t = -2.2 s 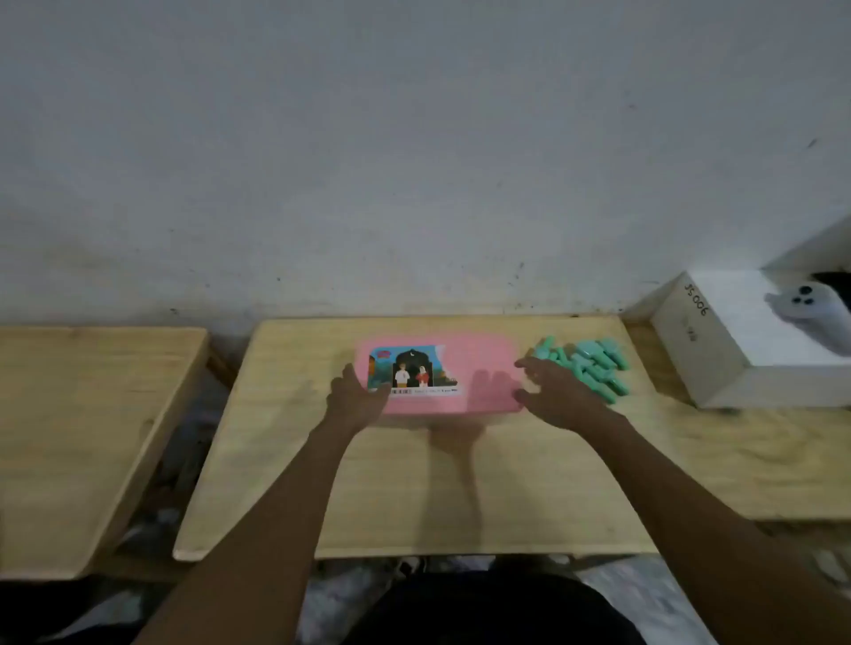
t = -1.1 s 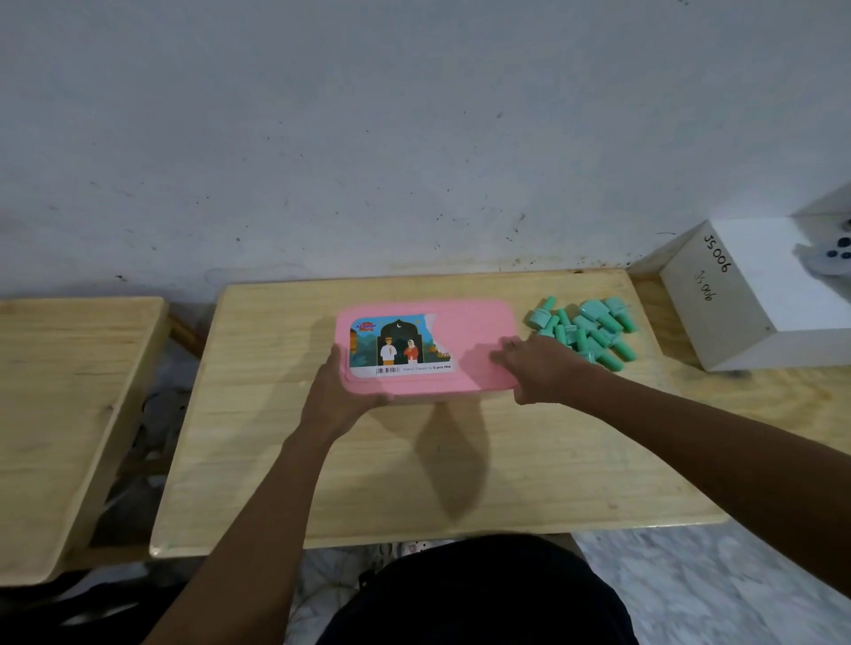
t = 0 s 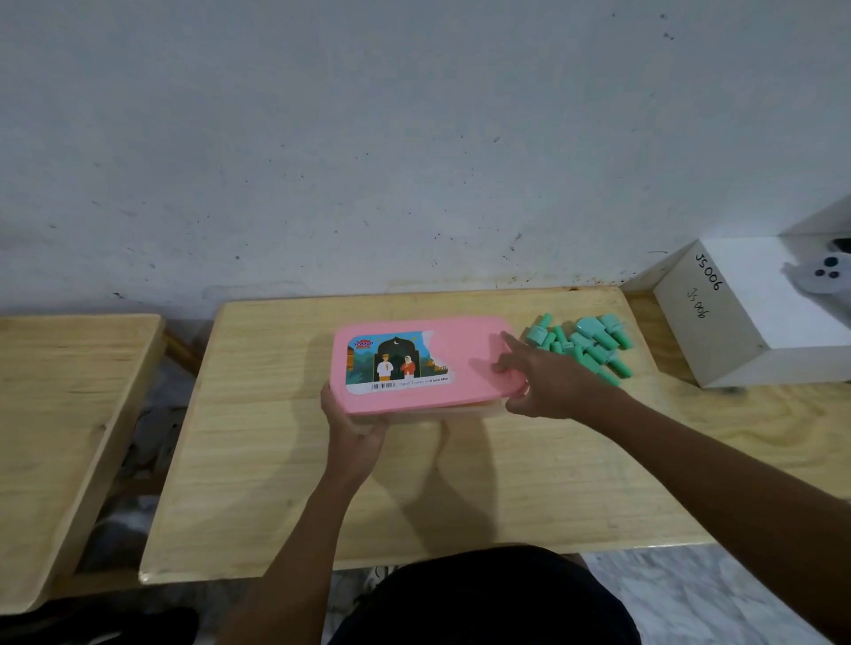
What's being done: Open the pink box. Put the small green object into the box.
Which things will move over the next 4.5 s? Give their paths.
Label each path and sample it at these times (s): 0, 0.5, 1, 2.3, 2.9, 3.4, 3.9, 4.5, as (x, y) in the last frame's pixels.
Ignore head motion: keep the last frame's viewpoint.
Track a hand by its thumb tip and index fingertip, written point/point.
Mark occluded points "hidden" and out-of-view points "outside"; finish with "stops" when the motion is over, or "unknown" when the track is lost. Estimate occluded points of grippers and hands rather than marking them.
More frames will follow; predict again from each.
pink box lid with picture sticker: (428, 363) (427, 354) (398, 316) (270, 394) (287, 397) (284, 404) stops
left hand: (395, 413)/(341, 377) (396, 412)/(343, 384) (395, 412)/(341, 387) (252, 453)/(223, 473) (314, 450)/(280, 443) (334, 388)/(334, 389) (357, 367)/(347, 353) (585, 408)/(577, 385)
right hand: (509, 403)/(496, 365) (497, 338)/(502, 344) (470, 273)/(470, 280) (388, 409)/(384, 404) (397, 413)/(389, 408) (424, 414)/(418, 407) (524, 392)/(518, 379) (612, 393)/(604, 391)

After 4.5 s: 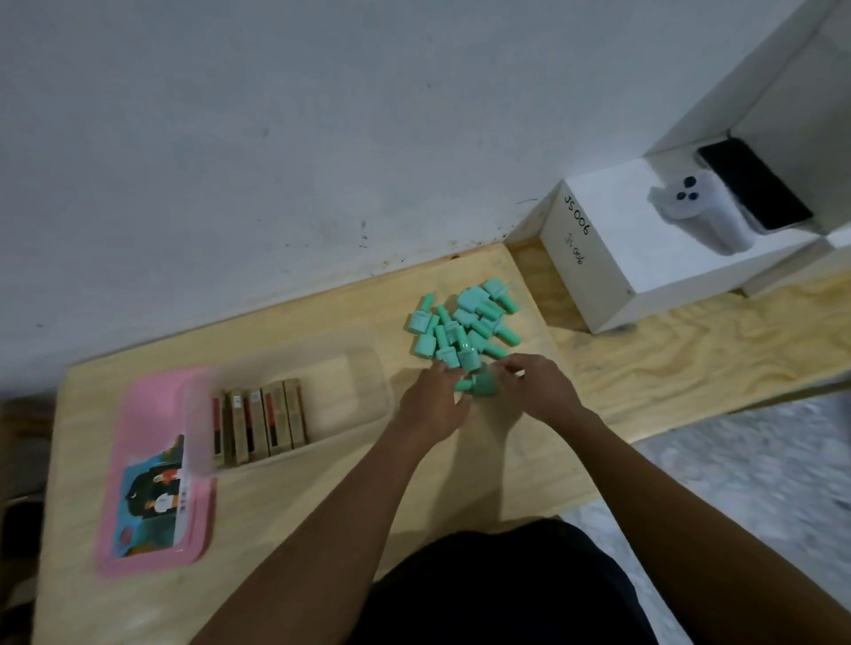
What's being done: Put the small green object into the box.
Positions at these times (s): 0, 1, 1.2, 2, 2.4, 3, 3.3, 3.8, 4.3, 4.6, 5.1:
small green bottle: (479, 384) (457, 371) (428, 351) (329, 356) (335, 352) (341, 348) stops
small green bottle: (467, 352) (473, 335) (458, 334) (360, 340) (361, 346) (359, 345) (358, 348) (365, 341) stops
left hand: (472, 395)/(465, 368) (458, 368)/(451, 360) (419, 348)/(419, 339) (325, 347)/(327, 336) (334, 352)/(338, 341) (340, 353)/(339, 338) (339, 351)/(335, 339) (344, 350)/(334, 343) (450, 337)/(439, 327) (451, 329)/(437, 327) (451, 342)/(435, 338)
right hand: (498, 371)/(493, 368) (467, 342)/(482, 352) (455, 325)/(462, 320) (356, 337)/(360, 327) (361, 338)/(365, 331) (361, 337)/(368, 329) (359, 335)/(366, 331) (443, 354)/(445, 347) (505, 359)/(509, 348) (496, 347)/(500, 341) (509, 352)/(514, 347)

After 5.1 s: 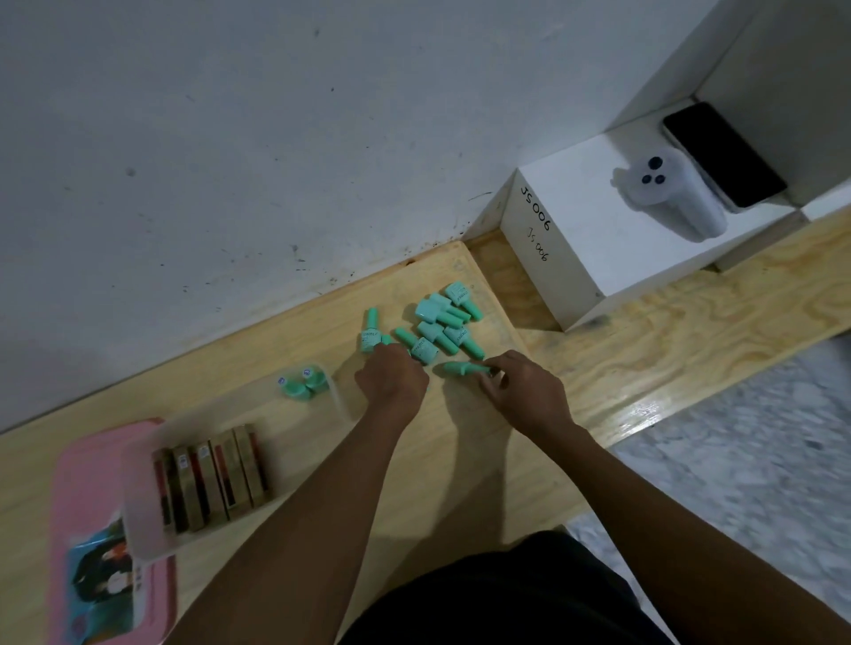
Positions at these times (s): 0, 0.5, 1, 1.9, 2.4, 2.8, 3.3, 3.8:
small green bottle: (414, 375) (416, 379) (276, 416) (291, 398) stops
small green bottle: (461, 368) (444, 370) (336, 399) (312, 397) (313, 396) (313, 395) (316, 392) (319, 389)
left hand: (412, 362)/(394, 358) (409, 362)/(408, 355) (269, 404)/(263, 402) (294, 402)/(286, 397) (293, 396)/(286, 393) (293, 398)/(286, 389) (338, 391)/(333, 380) (418, 344)/(414, 351)
right hand: (474, 371)/(480, 362) (473, 360)/(471, 370) (345, 384)/(365, 387) (309, 390)/(322, 374) (312, 387)/(327, 376) (311, 389)/(325, 372) (455, 375)/(463, 363) (465, 347)/(474, 336)

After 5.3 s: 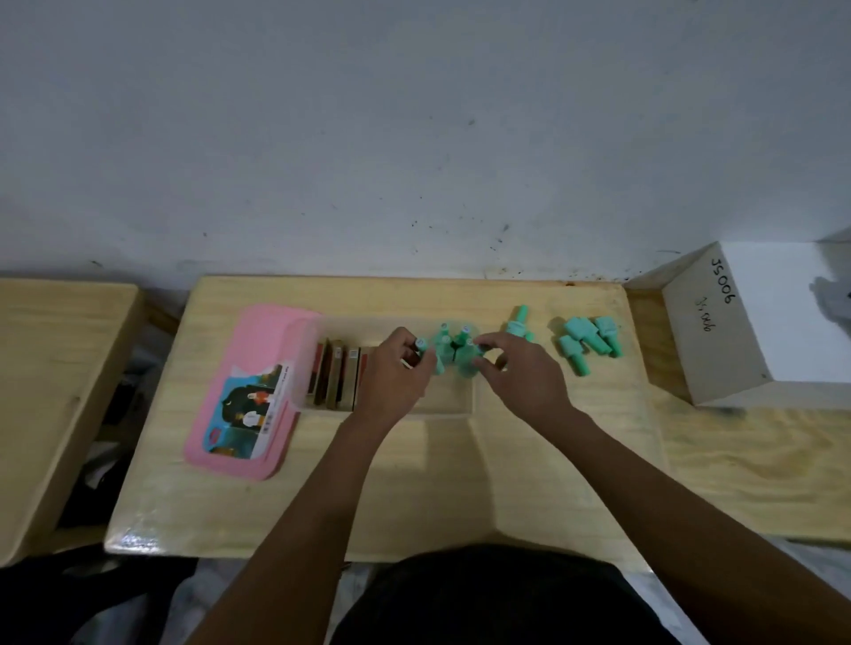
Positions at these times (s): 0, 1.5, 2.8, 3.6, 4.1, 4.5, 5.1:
small green bottle: (427, 352) (443, 354) hidden hidden hidden hidden (445, 356)
small green bottle: (517, 323) (517, 323) (517, 323) (520, 313) (537, 298) (458, 329) (438, 375)
small green bottle: (584, 332) (584, 332) (584, 332) (579, 327) (576, 312) (502, 356) (463, 376)
left hand: (432, 348)/(419, 358) (449, 358)/(438, 361) (490, 327)/(482, 326) (527, 311)/(513, 310) (544, 284)/(532, 284) (463, 314)/(453, 314) (444, 374)/(434, 368)
right hand: (475, 356)/(474, 339) (505, 375)/(503, 359) (597, 366)/(603, 359) (592, 335)/(595, 326) (608, 306)/(597, 323) (514, 342)/(515, 349) (462, 374)/(473, 371)

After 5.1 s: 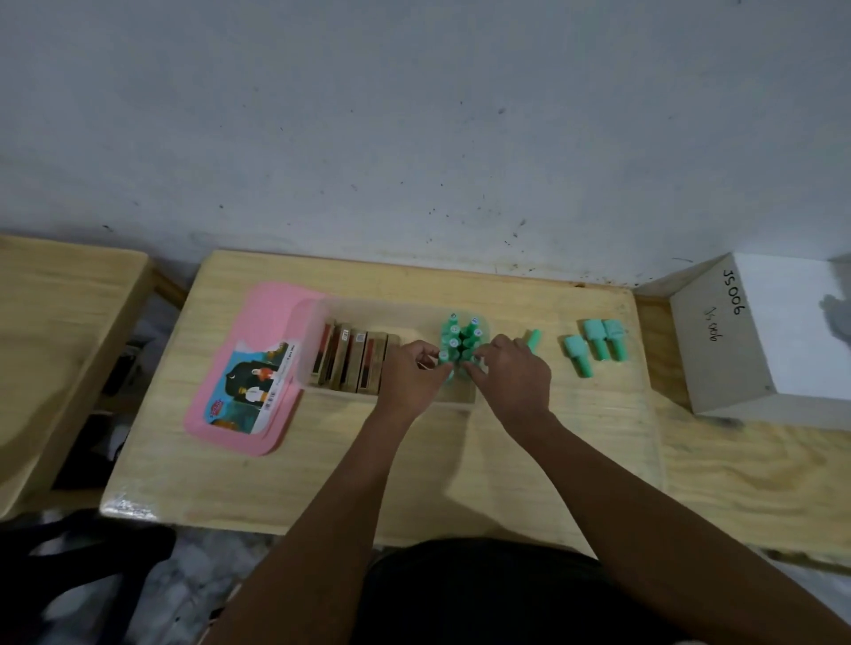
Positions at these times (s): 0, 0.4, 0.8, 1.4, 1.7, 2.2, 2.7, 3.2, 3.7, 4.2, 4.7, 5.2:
small green bottle: (533, 342) (533, 342) (533, 342) (533, 342) (533, 342) (536, 337) (554, 338) (467, 328) (448, 353) (451, 374) stops
small green bottle: (577, 352) (577, 352) (577, 352) (577, 352) (577, 352) (583, 348) (607, 332) (531, 353) (470, 374) stops
left hand: (452, 363)/(442, 356) (451, 368)/(446, 362) (455, 366)/(451, 363) (469, 355)/(455, 346) (565, 356)/(557, 354) (546, 343)/(526, 333) (552, 320)/(561, 333) (474, 311)/(475, 313) (449, 356)/(444, 344) (455, 380)/(453, 365) (458, 373)/(456, 365) (452, 371)/(450, 357)
right hand: (469, 365)/(480, 362) (473, 364)/(477, 350) (474, 361)/(476, 349) (580, 372)/(582, 364) (588, 369)/(597, 363) (600, 356)/(601, 350) (640, 338)/(622, 349) (560, 350)/(553, 353) (472, 371)/(483, 374) (469, 372)/(478, 366) (486, 376)/(489, 360) (485, 377)/(488, 359)

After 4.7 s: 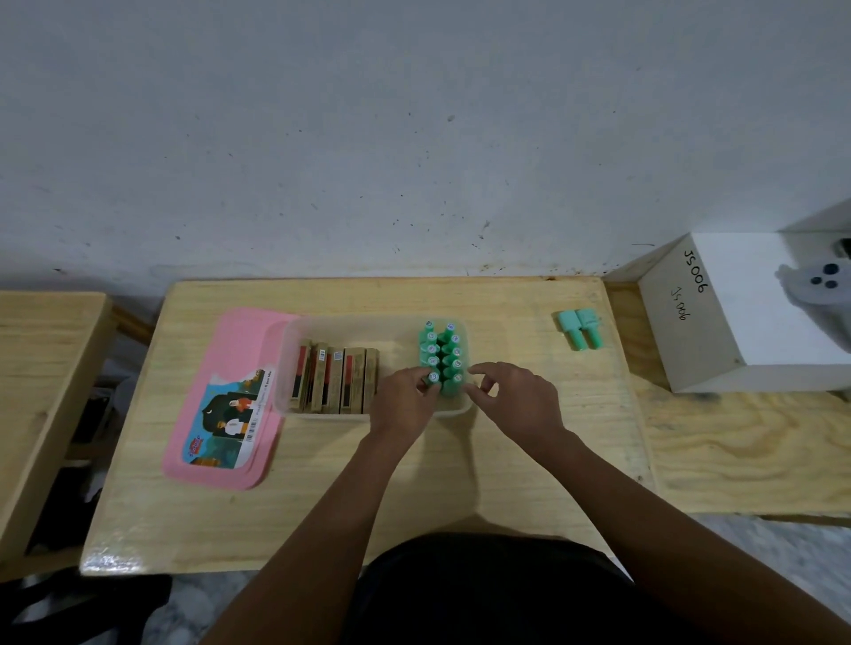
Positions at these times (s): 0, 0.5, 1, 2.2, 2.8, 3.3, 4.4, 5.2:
small green bottle: (570, 326) (570, 326) (570, 326) (570, 330) (563, 318) (493, 330) (423, 387) (429, 392)
small green bottle: (589, 324) (589, 324) (589, 324) (589, 324) (611, 326) (550, 335) (452, 390) (450, 392)
left hand: (439, 381)/(437, 373) (433, 380)/(430, 366) (437, 386)/(429, 369) (568, 340)/(578, 327) (570, 303)/(566, 314) (502, 314)/(504, 315) (426, 392)/(426, 377) (433, 396)/(432, 381)
right hand: (467, 381)/(469, 364) (466, 382)/(468, 364) (484, 387)/(482, 366) (600, 331)/(602, 333) (631, 322)/(624, 322) (572, 325)/(567, 317) (455, 390)/(456, 382) (458, 393)/(461, 380)

